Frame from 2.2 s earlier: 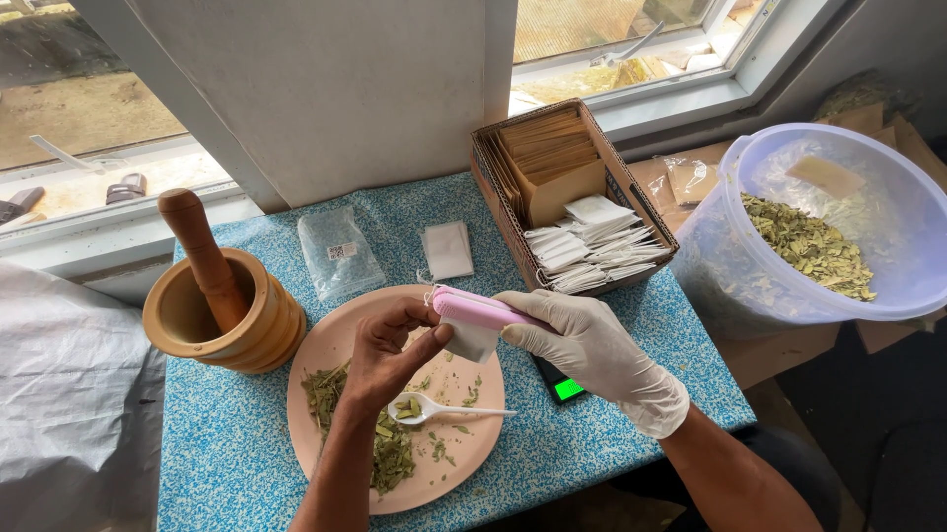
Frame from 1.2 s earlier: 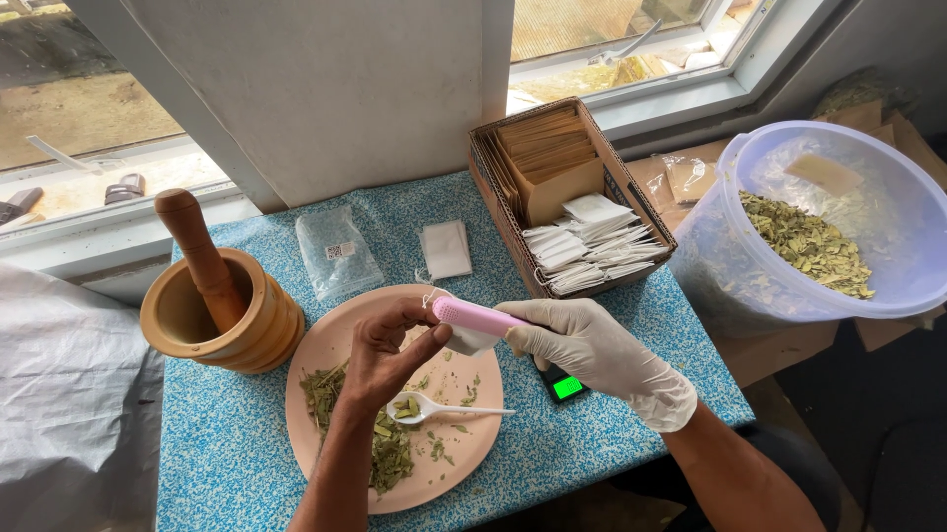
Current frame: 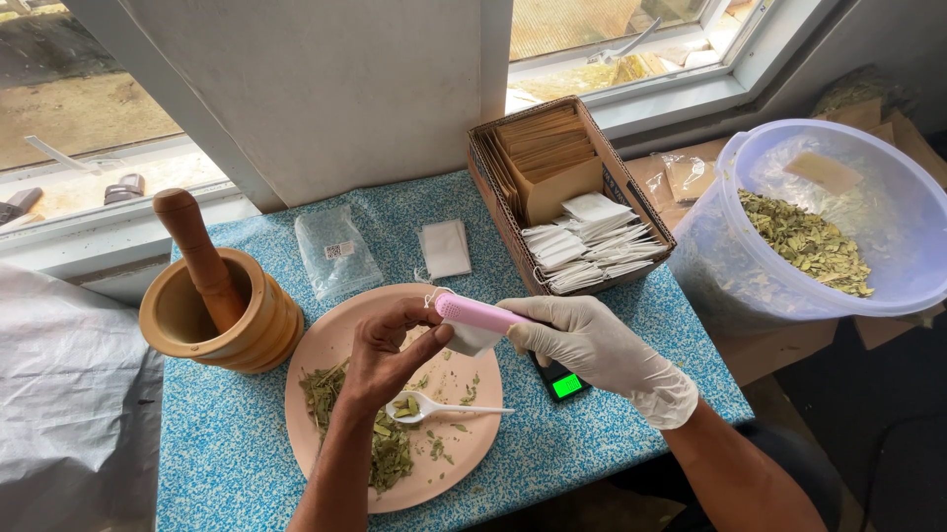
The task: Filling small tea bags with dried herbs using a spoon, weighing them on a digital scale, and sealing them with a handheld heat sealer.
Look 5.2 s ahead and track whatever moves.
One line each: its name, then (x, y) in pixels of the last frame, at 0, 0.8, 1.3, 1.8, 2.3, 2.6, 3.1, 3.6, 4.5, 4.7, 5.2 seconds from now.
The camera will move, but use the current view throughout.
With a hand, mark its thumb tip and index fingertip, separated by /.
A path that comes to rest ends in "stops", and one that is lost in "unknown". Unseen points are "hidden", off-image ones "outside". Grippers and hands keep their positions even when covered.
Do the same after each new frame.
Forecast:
pink handheld heat sealer: (500, 321) (513, 323) (539, 385) (558, 439) (574, 462) (624, 404) (649, 348) (645, 347) (668, 416) stops
white drawstring tea bag: (472, 338) (475, 338) (484, 362) (498, 380) (497, 390) (452, 349) (434, 344) (427, 338) (427, 340) (452, 366) (444, 383)
left hand: (453, 331)/(446, 324) (458, 335)/(453, 329) (471, 355)/(465, 348) (485, 372)/(480, 366) (484, 371)/(479, 364) (434, 354)/(433, 343) (413, 349)/(414, 335) (404, 343)/(404, 332) (401, 344)/(406, 333) (423, 374)/(433, 359) (434, 379)/(435, 368)
right hand: (504, 336)/(489, 308) (508, 333)/(501, 301) (514, 360)/(509, 319) (538, 379)/(530, 337) (544, 400)/(534, 347) (600, 367)/(598, 320) (638, 352)/(645, 306) (638, 352)/(640, 302) (621, 320)/(618, 298) (514, 392)/(493, 351) (432, 384)/(426, 348)

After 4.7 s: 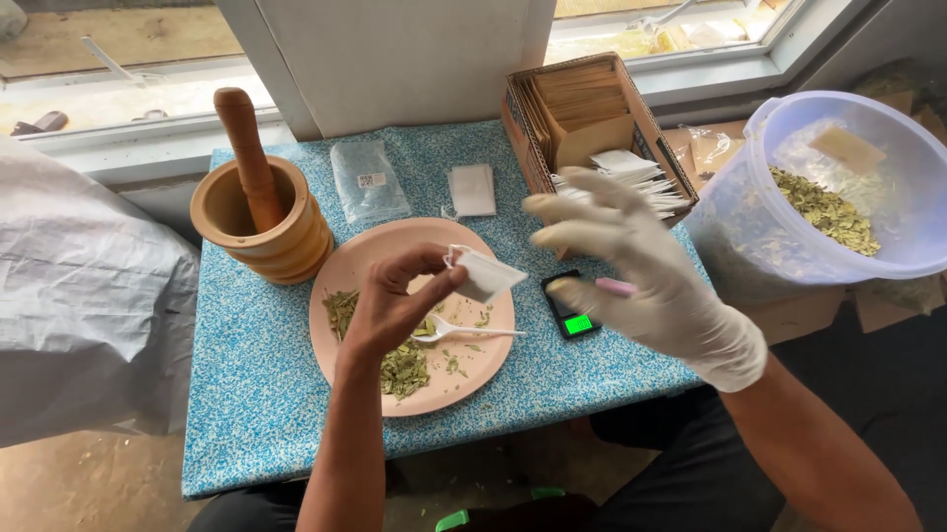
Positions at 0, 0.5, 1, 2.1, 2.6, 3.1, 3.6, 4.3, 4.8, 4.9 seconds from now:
white drawstring tea bag: (485, 276) (478, 286) (483, 268) (484, 274) (487, 265) (488, 270) (624, 112) (574, 190) stops
left hand: (460, 278)/(467, 270) (469, 283)/(470, 275) (471, 277)/(467, 274) (474, 274)/(472, 270) (467, 273)/(469, 270) (472, 279)/(469, 271) (410, 260)/(414, 254) (402, 253)/(407, 246) (364, 265)/(368, 264) (358, 263)/(366, 266)
right hand: (550, 284)/(539, 238) (469, 283)/(467, 249) (489, 275)/(501, 260) (486, 281)/(460, 225) (489, 266)/(475, 254) (501, 269)/(497, 267) (650, 110)/(631, 109) (574, 180)/(577, 187) (571, 134)/(568, 134) (552, 146)/(555, 142)

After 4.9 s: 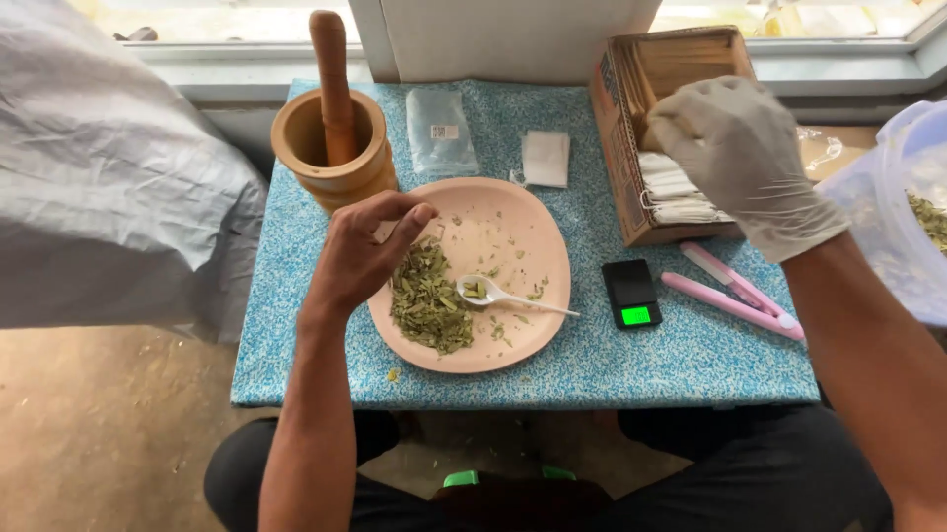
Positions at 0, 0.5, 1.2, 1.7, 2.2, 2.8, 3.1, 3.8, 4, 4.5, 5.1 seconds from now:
white drawstring tea bag: (546, 158) (546, 158) (550, 157) (552, 157) (546, 125) (509, 238) (514, 256) (511, 261) (509, 262) (508, 275) (516, 278)
left hand: (429, 213)/(434, 218) (445, 220)/(450, 222) (434, 234)/(440, 230) (438, 238)/(444, 237) (463, 232)/(465, 213) (503, 261)/(503, 239) (508, 266)/(506, 260) (515, 264)/(505, 258) (517, 266)/(508, 260) (513, 287)/(504, 220) (500, 277)/(514, 260)
right hand: (652, 120)/(657, 116) (549, 194)/(551, 170) (557, 175)/(565, 168) (576, 143)/(576, 139) (560, 145)/(564, 139) (489, 260)/(508, 257) (513, 263)/(521, 268) (532, 279)/(532, 250) (521, 290)/(523, 266) (542, 272)/(531, 260) (540, 282)/(525, 270)

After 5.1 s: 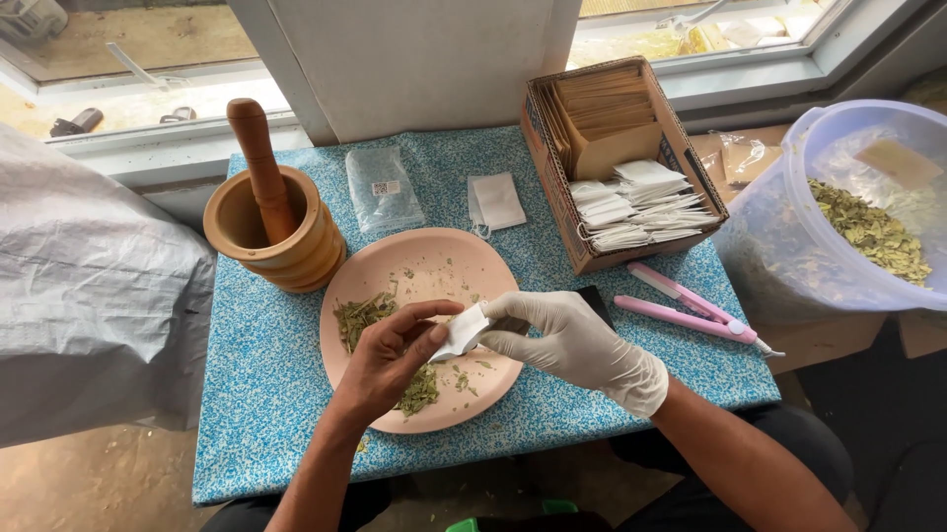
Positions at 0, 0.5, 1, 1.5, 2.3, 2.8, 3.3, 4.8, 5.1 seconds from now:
white drawstring tea bag: (462, 331) (463, 343) (409, 312) (377, 301) (360, 307) (376, 335) (377, 347) (403, 344) (388, 338)
white plastic spoon: (450, 353) (450, 353) (450, 353) (450, 353) (469, 345) (445, 368) (466, 323) (383, 341) (374, 331)
left hand: (445, 333)/(459, 312) (469, 375)/(473, 318) (417, 344)/(412, 310) (386, 322)/(368, 291) (373, 324)/(349, 289) (382, 349)/(377, 311) (385, 361)/(383, 308) (415, 362)/(406, 315) (402, 356)/(393, 311)
right hand: (483, 334)/(466, 325) (473, 356)/(471, 338) (481, 327)/(474, 296) (505, 341)/(512, 314) (502, 319)/(514, 324) (474, 355)/(482, 354) (504, 306)/(501, 307) (470, 288)/(465, 319) (465, 274)/(463, 302)

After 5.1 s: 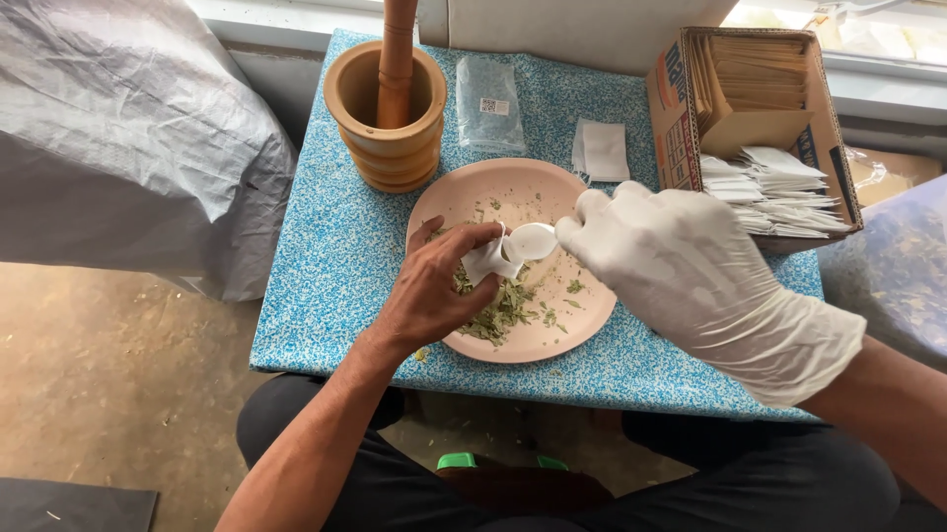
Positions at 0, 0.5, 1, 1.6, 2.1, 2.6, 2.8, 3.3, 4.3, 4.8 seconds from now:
white drawstring tea bag: (487, 259) (439, 244) (452, 245) (472, 266) (489, 270) (490, 270) (486, 268) (470, 234) (475, 241) (492, 262)
white plastic spoon: (553, 236) (599, 259) (535, 289) (575, 255) (580, 250) (533, 254) (522, 245) (593, 230) (575, 245) (567, 233)
left hand: (495, 280)/(500, 233) (447, 267)/(439, 219) (463, 269)/(452, 218) (479, 289)/(485, 228) (497, 292)/(505, 236) (495, 291)/(506, 232) (491, 286)/(501, 236) (484, 264)/(472, 210) (489, 270)/(480, 208) (501, 287)/(502, 225)
right hand: (612, 210)/(603, 239) (620, 256)/(606, 248) (548, 287)/(533, 284) (600, 257)/(580, 252) (595, 253)/(575, 240) (581, 235)/(577, 253) (578, 222)/(570, 255) (619, 223)/(600, 220) (600, 244)/(577, 245) (591, 226)/(565, 223)

